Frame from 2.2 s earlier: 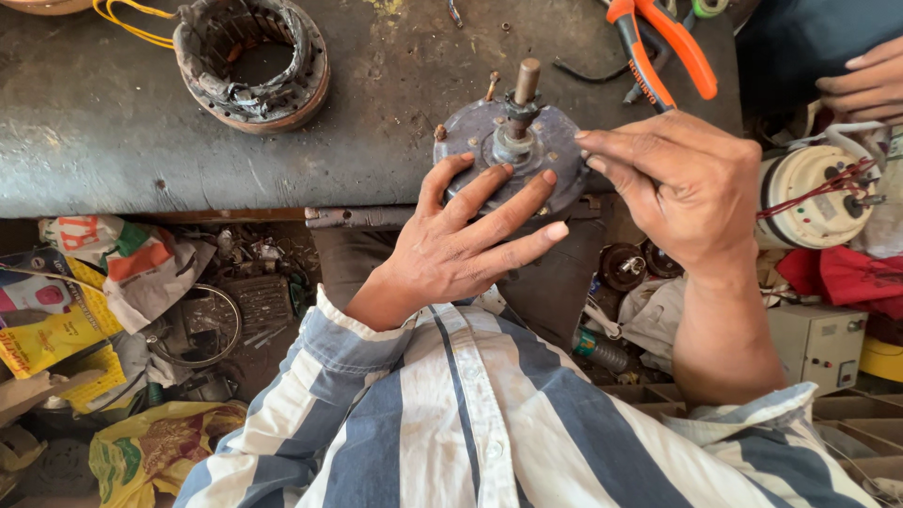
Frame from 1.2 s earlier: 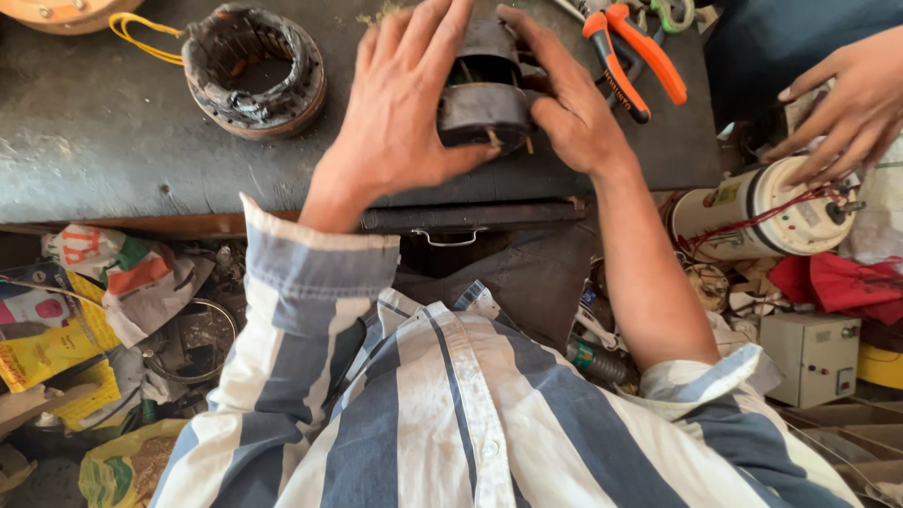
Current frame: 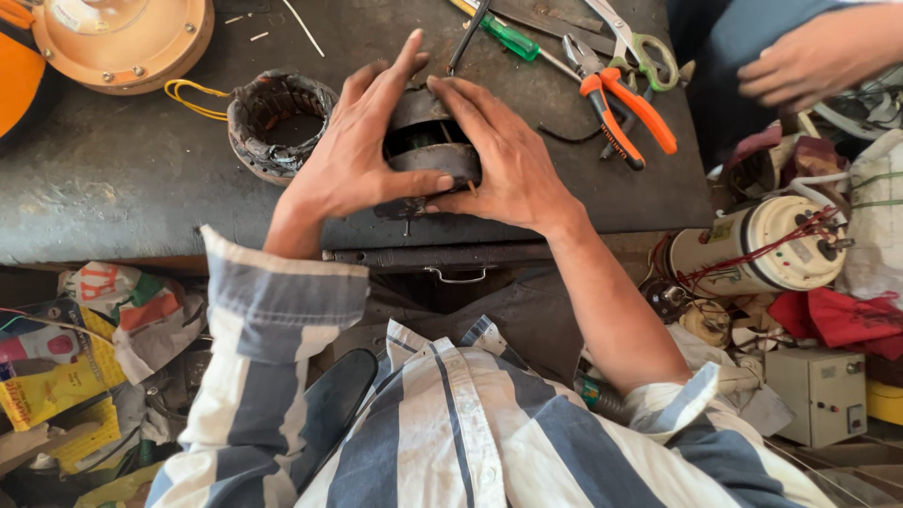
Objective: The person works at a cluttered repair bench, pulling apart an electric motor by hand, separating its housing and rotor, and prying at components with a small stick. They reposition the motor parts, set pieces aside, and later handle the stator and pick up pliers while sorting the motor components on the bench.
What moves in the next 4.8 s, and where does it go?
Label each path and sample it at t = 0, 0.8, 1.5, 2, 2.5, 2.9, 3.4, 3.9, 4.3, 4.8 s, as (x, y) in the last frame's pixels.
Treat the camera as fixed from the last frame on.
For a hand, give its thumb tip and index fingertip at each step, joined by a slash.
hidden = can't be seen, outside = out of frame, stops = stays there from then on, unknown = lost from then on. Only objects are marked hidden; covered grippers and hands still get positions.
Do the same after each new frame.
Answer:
grey electric motor with black cable: (427, 148) (426, 141) (443, 146) (448, 143) (451, 141) (455, 142) (457, 138) stops
green-handled screwdriver: (502, 34) (490, 23) (471, 16) stops
left hand: (443, 190)/(409, 35) (443, 159)/(366, 24) (460, 174)/(401, 28) (468, 165)/(411, 20) (477, 161)/(421, 20) (486, 158)/(428, 18) (493, 150)/(436, 15) stops
right hand: (430, 209)/(438, 83) (514, 63)/(505, 42) (500, 74)/(499, 61) (496, 94)/(495, 85) (530, 148)/(527, 135) (510, 158)/(528, 140) (516, 156)/(523, 148) (517, 150)/(531, 139) (518, 148)/(529, 143) (519, 149)/(530, 157)

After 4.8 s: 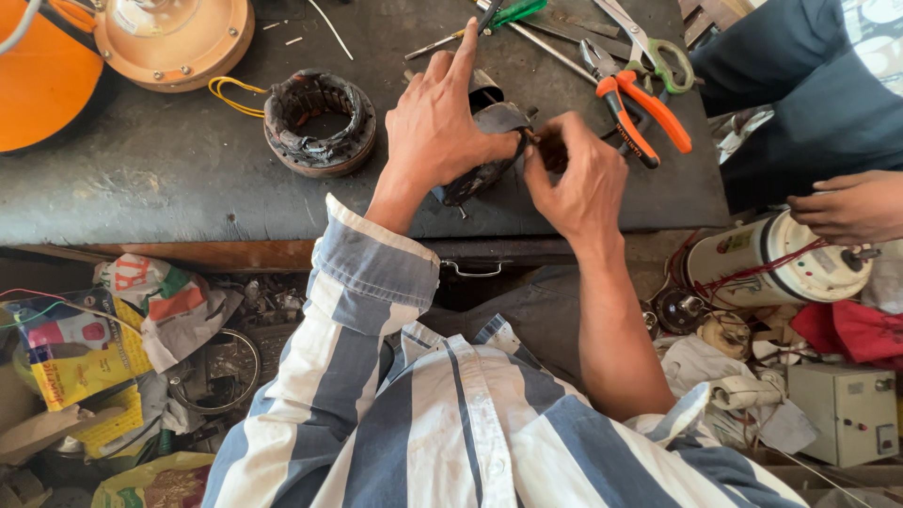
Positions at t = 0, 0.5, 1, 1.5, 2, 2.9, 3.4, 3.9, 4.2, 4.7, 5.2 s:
left hand: (512, 146)/(463, 15) (512, 145)/(465, 12) (510, 146)/(462, 14) (513, 147)/(462, 15) (511, 146)/(461, 13) (521, 150)/(464, 16) (519, 149)/(466, 20) (515, 145)/(461, 11) (513, 143)/(461, 17) (513, 144)/(459, 18) (514, 127)/(446, 7)
right hand: (537, 141)/(547, 150) (532, 136)/(546, 140) (532, 126)/(536, 148) (534, 122)/(540, 139) (532, 141)/(538, 140) (537, 133)/(541, 138) (538, 131)/(543, 134) (532, 135)/(530, 139) (537, 124)/(524, 163) (529, 133)/(536, 140) (549, 168)/(605, 77)

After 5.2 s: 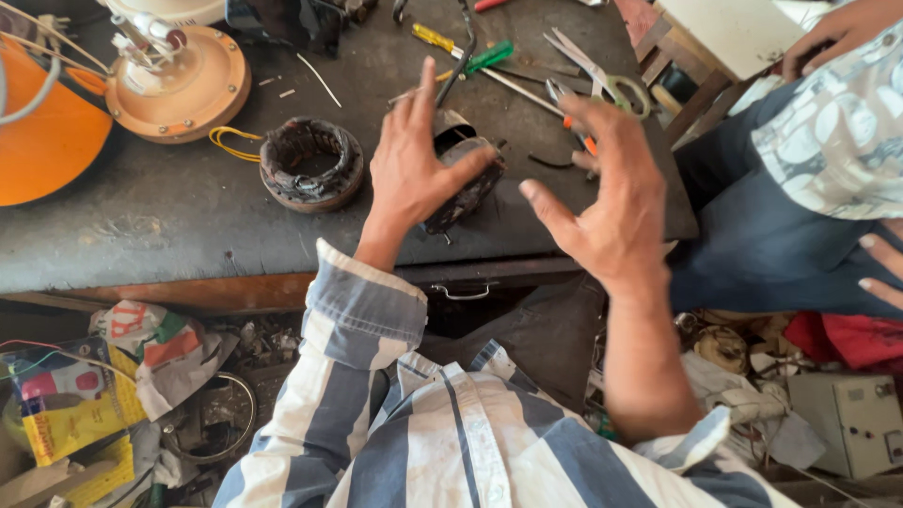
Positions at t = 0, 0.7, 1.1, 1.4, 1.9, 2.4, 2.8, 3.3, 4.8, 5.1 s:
grey electric motor with black cable: (459, 169) (440, 167) (440, 166) (443, 167) (448, 162) (449, 163) (448, 165) (445, 163) stops
left hand: (488, 157)/(420, 59) (460, 201)/(359, 132) (455, 199)/(361, 143) (461, 202)/(370, 143) (460, 202)/(380, 135) (460, 204)/(388, 138) stops
right hand: (519, 190)/(558, 109) (498, 206)/(544, 74) (457, 261)/(474, 158) (484, 264)/(503, 200) (487, 247)/(498, 210) (486, 246)/(493, 216) (486, 246)/(493, 217) (487, 245)/(496, 218) (525, 262)/(545, 226) (512, 252)/(532, 212)

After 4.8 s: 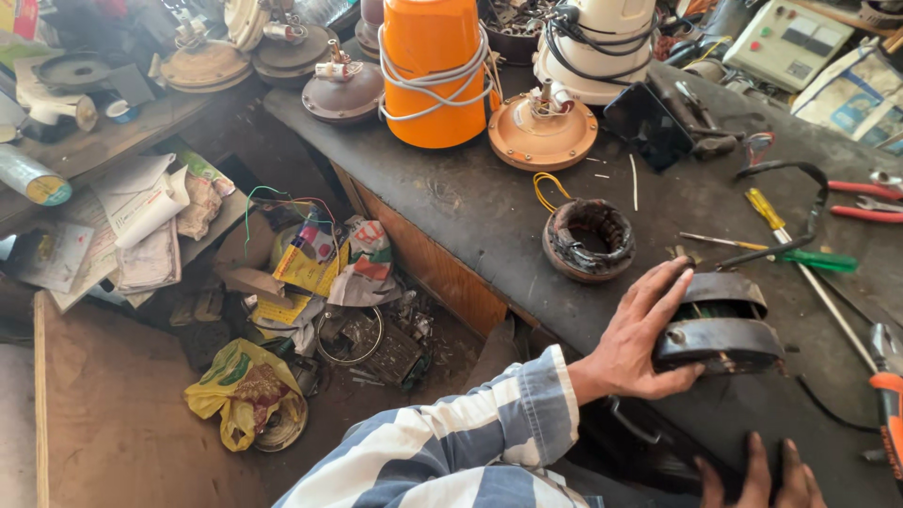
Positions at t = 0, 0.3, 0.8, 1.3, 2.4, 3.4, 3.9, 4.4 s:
grey electric motor with black cable: (720, 322) (711, 316) (658, 303) (641, 290) (588, 320) (608, 397) (639, 387) (644, 394)
left hand: (696, 371)/(681, 277) (699, 368)/(686, 274) (707, 362)/(677, 271) (710, 362)/(672, 270) (713, 358)/(675, 263) (676, 375)/(659, 267) (728, 350)/(787, 250) (740, 345)/(859, 277)
right hand: (703, 461)/(756, 450) (702, 442)/(759, 427) outside outside (856, 461)/outside outside outside outside

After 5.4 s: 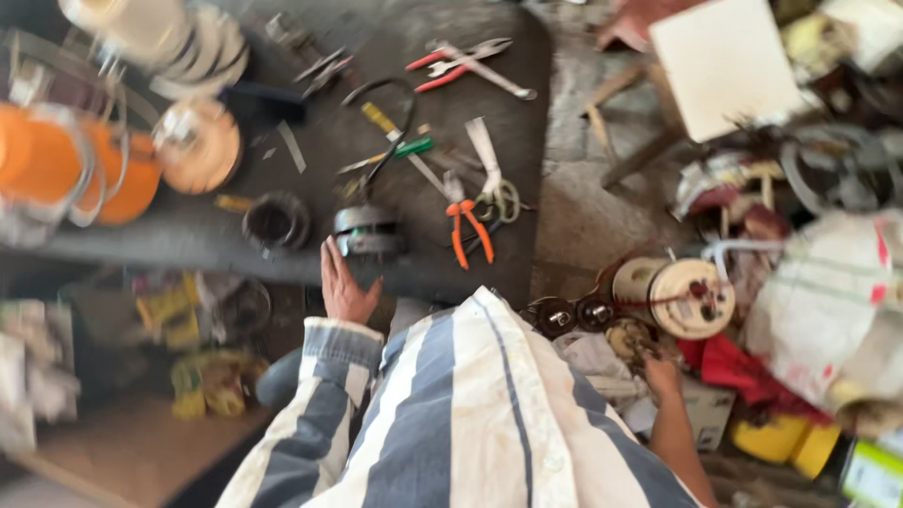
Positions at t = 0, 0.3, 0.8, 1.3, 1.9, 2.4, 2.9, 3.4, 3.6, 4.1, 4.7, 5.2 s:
grey electric motor with black cable: (367, 231) (367, 231) (367, 231) (399, 244) (387, 242) (447, 106) (441, 100) (419, 99) stops
burnt ring-shaped stator: (277, 223) (277, 223) (277, 223) (277, 223) (277, 223) (277, 223) (277, 223) (277, 223) (277, 223) (277, 224) (298, 229) (280, 241)
left hand: (378, 279)/(326, 238) (322, 271)/(270, 247) (296, 243)/(280, 215) (374, 241)/(343, 190) (362, 229)/(364, 186) (435, 103)/(416, 40) (417, 103)/(397, 63) (284, 241)/(240, 181) (284, 249)/(240, 190) (268, 223)/(246, 208) (310, 236)/(286, 241) (292, 236)/(284, 237)
right hand: (635, 340)/(642, 333) (608, 299)/(607, 289) (565, 310)/(567, 304) (538, 292)/(541, 284) (543, 310)/(550, 305) (561, 312)/(569, 307) unknown

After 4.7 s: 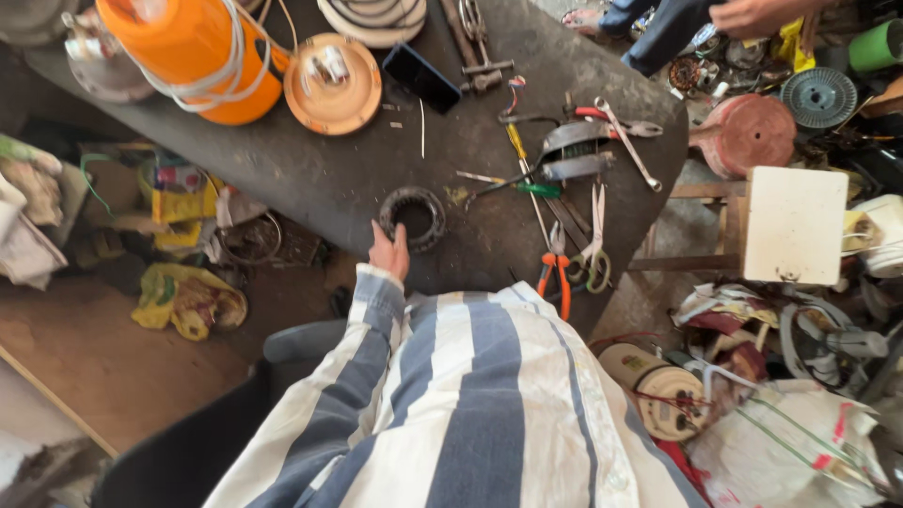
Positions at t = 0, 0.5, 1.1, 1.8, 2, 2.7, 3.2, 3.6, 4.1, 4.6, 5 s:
burnt ring-shaped stator: (412, 217) (412, 232) (422, 267) (422, 267) (422, 267) (422, 267) (422, 267) (422, 267) (423, 259) (426, 254) (429, 253)
looped yellow wire: hidden hidden hidden hidden hidden hidden (381, 285) (398, 198) (396, 204) (396, 197) (365, 225)
left hand: (405, 223)/(372, 214) (395, 218)/(376, 211) (392, 227)/(384, 233) (404, 247)/(395, 250) (403, 235)/(395, 241) (448, 270)/(449, 274) (386, 269)/(381, 270) (410, 204)/(406, 188) (426, 247)/(404, 212) (421, 233)/(388, 199) (414, 245)/(381, 220)

